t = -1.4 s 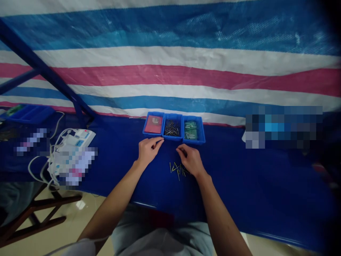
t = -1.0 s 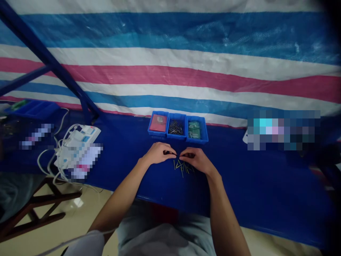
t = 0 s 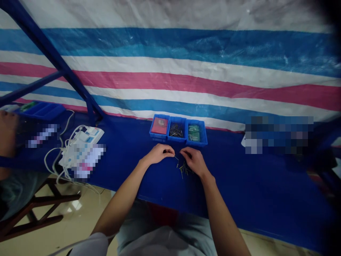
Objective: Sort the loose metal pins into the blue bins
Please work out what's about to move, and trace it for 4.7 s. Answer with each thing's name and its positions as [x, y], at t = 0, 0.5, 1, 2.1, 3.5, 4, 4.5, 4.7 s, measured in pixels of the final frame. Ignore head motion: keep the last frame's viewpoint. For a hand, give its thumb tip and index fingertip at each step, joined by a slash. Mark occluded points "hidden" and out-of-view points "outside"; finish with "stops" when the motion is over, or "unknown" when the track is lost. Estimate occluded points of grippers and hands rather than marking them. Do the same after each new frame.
thin metal pin: [176, 158] [176, 151] stops

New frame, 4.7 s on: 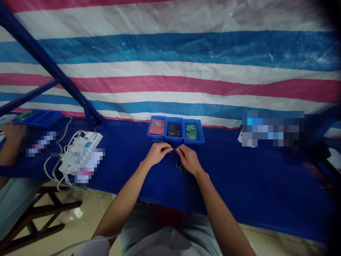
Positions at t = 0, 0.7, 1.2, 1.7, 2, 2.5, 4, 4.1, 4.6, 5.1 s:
thin metal pin: [174, 149] [174, 149] [174, 149] [174, 149] [174, 149] [173, 150] [174, 148] [174, 148] [174, 148] [172, 143]
left hand: [172, 149]/[173, 150] [172, 148]/[172, 150] [172, 149]/[172, 150] [172, 148]/[172, 150] [172, 150]/[173, 150] [172, 150]/[173, 152] [173, 149]/[172, 149] [173, 148]/[172, 149] [172, 148]/[172, 148] [168, 144]/[168, 144]

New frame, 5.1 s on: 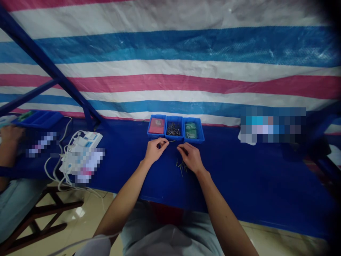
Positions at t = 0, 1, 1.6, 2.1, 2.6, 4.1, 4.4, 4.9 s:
thin metal pin: hidden hidden [175, 159] [176, 149] stops
left hand: [168, 143]/[168, 143] [173, 145]/[173, 144] [173, 145]/[173, 145] [175, 150]/[175, 149] stops
right hand: [179, 148]/[177, 149] [178, 159]/[174, 159] [179, 156]/[177, 159] [179, 149]/[175, 150] [176, 150]/[173, 149] [178, 148]/[177, 149] stops

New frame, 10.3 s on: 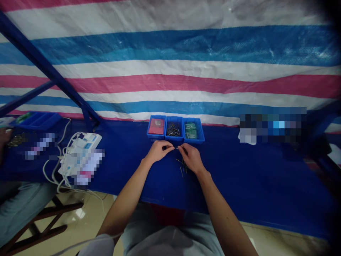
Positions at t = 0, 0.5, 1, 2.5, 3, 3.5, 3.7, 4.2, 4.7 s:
thin metal pin: [176, 148] [177, 150] [171, 134] hidden hidden hidden hidden hidden hidden
left hand: [174, 148]/[174, 149] [175, 150]/[175, 150] [171, 139]/[169, 135] [178, 154]/[178, 154] [176, 149]/[177, 149] stops

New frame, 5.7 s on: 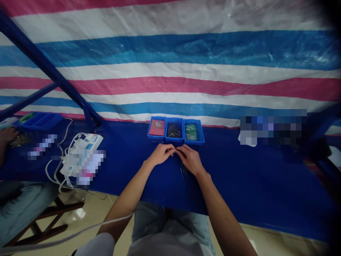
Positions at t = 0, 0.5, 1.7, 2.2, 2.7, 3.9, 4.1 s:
right hand: [178, 151]/[175, 150] [178, 150]/[175, 152] [177, 152]/[174, 150] [178, 150]/[177, 154] [179, 150]/[179, 156] [181, 149]/[179, 150] [181, 149]/[179, 150]

